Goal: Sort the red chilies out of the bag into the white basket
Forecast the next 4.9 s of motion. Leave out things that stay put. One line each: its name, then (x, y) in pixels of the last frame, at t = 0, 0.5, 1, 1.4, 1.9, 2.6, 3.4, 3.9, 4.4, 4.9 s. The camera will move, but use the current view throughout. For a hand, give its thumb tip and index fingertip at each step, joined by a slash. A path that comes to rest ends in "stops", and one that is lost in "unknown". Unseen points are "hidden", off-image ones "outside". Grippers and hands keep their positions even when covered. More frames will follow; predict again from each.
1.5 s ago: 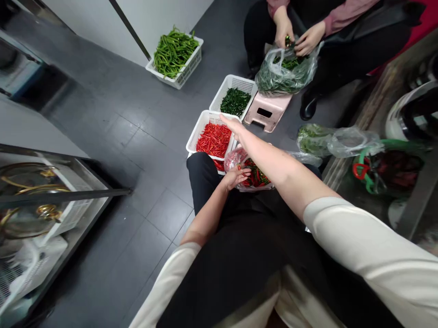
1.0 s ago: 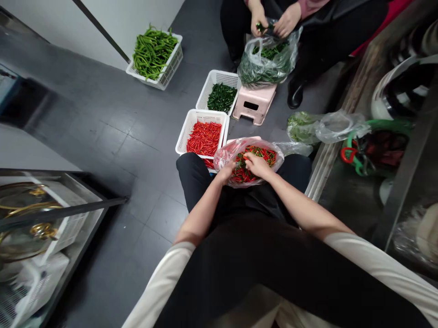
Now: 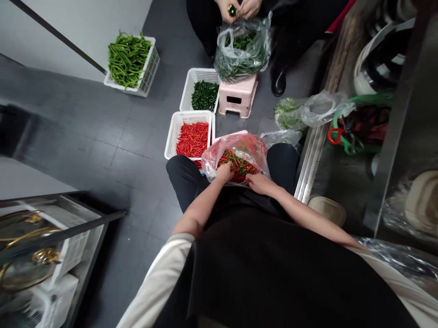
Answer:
handful of red chilies: hidden (235, 166) (237, 162) (235, 163) (238, 162) (249, 170) (248, 164) (245, 164) (244, 162) (250, 162)
left hand: (234, 172)/(232, 166) (232, 165)/(231, 163) (232, 163)/(231, 162) (234, 163)/(231, 166) (234, 161)/(232, 167) (222, 158)/(219, 166) (236, 165)/(234, 168) (222, 157)/(232, 161) (230, 161)/(228, 170) (231, 167)/(225, 164)
right hand: (250, 180)/(247, 181) (235, 164)/(240, 165) (239, 158)/(243, 160) (238, 159)/(242, 161) (236, 158)/(239, 162) (243, 165)/(245, 167) (237, 160)/(242, 161) (236, 161)/(240, 166) (236, 165)/(242, 166) (245, 157)/(245, 155)

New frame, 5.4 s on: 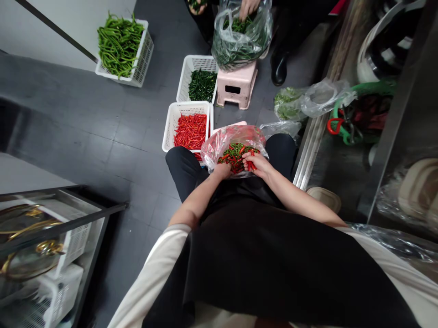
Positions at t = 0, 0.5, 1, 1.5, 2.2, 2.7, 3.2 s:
handful of red chilies: (250, 163) (243, 150) (238, 156) (240, 159) (240, 157) (239, 156) (242, 154)
left hand: (233, 172)/(230, 169) (234, 152)/(233, 155) (233, 150)/(231, 153) (230, 151)/(226, 155) (230, 148)/(227, 153) (229, 149)/(231, 151) unknown
right hand: (244, 161)/(244, 156) (233, 150)/(236, 152) (230, 158)/(236, 160) (228, 157)/(234, 159) (231, 159)/(233, 163) (229, 160)/(237, 162) (231, 154)/(238, 156)

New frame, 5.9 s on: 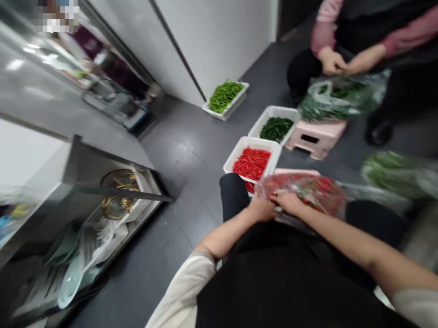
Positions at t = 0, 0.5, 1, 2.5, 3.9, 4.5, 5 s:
right hand: (276, 201)/(268, 199) (306, 203)/(301, 198) (316, 200)/(313, 198) (304, 187)/(309, 193) (309, 191)/(300, 203) (295, 206)/(301, 212) (300, 202)/(292, 194)

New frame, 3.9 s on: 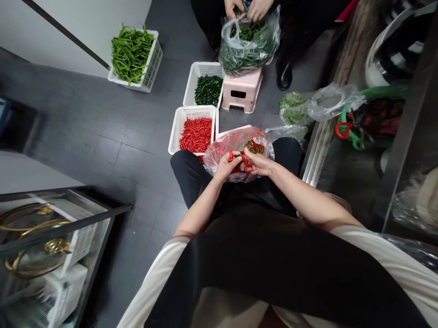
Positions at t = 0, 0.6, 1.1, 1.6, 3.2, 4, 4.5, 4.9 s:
small bunch of red chilies: (231, 158) (226, 156) (229, 165) (230, 165) (223, 160) (207, 152) (222, 151) (233, 150)
left hand: (244, 157)/(241, 157) (234, 151)/(230, 159) (236, 158)/(234, 164) (235, 155)/(232, 161) (225, 150)/(231, 151) (212, 147)/(216, 146) unknown
right hand: (242, 147)/(238, 161) (234, 166)/(240, 169) (235, 161)/(230, 155) (237, 157)/(240, 165) (241, 161)/(237, 159) (247, 156)/(247, 152) (240, 154)/(244, 157) (237, 158)/(242, 160)

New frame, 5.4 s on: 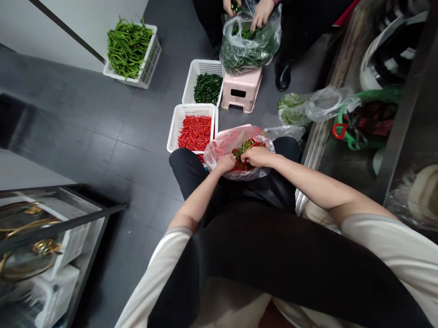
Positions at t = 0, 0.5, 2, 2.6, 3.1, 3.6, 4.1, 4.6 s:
small bunch of red chilies: hidden hidden hidden (237, 160) (235, 153) (227, 153) (229, 153) (228, 156)
left hand: (237, 159)/(238, 162) (232, 174)/(231, 174) (245, 164)/(243, 167) (239, 162)/(237, 162) (244, 153)/(242, 155) (233, 148)/(234, 151) (232, 149)/(233, 151) (228, 157)/(230, 154)
right hand: (242, 163)/(244, 166) (234, 171)/(232, 170) (250, 140)/(253, 142) (240, 156)/(242, 156) (236, 163)/(233, 152) (236, 155)/(241, 163) (240, 151)/(241, 157) (232, 158)/(232, 158)

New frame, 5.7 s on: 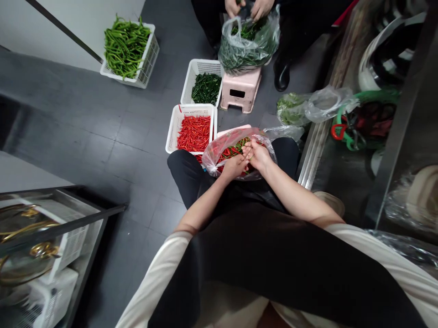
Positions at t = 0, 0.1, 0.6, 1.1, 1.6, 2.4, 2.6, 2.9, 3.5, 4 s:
left hand: (248, 162)/(246, 164) (246, 161)/(245, 165) (240, 171)/(241, 171) (224, 165)/(225, 165) (224, 162)/(224, 162) unknown
right hand: (249, 135)/(248, 146) (245, 139)/(247, 148) (240, 164)/(246, 167) (218, 153)/(219, 151) (233, 159)/(235, 160) (239, 149)/(244, 154) (238, 147)/(241, 152) (241, 149)/(246, 154) (235, 158)/(238, 161) (237, 151)/(242, 157)

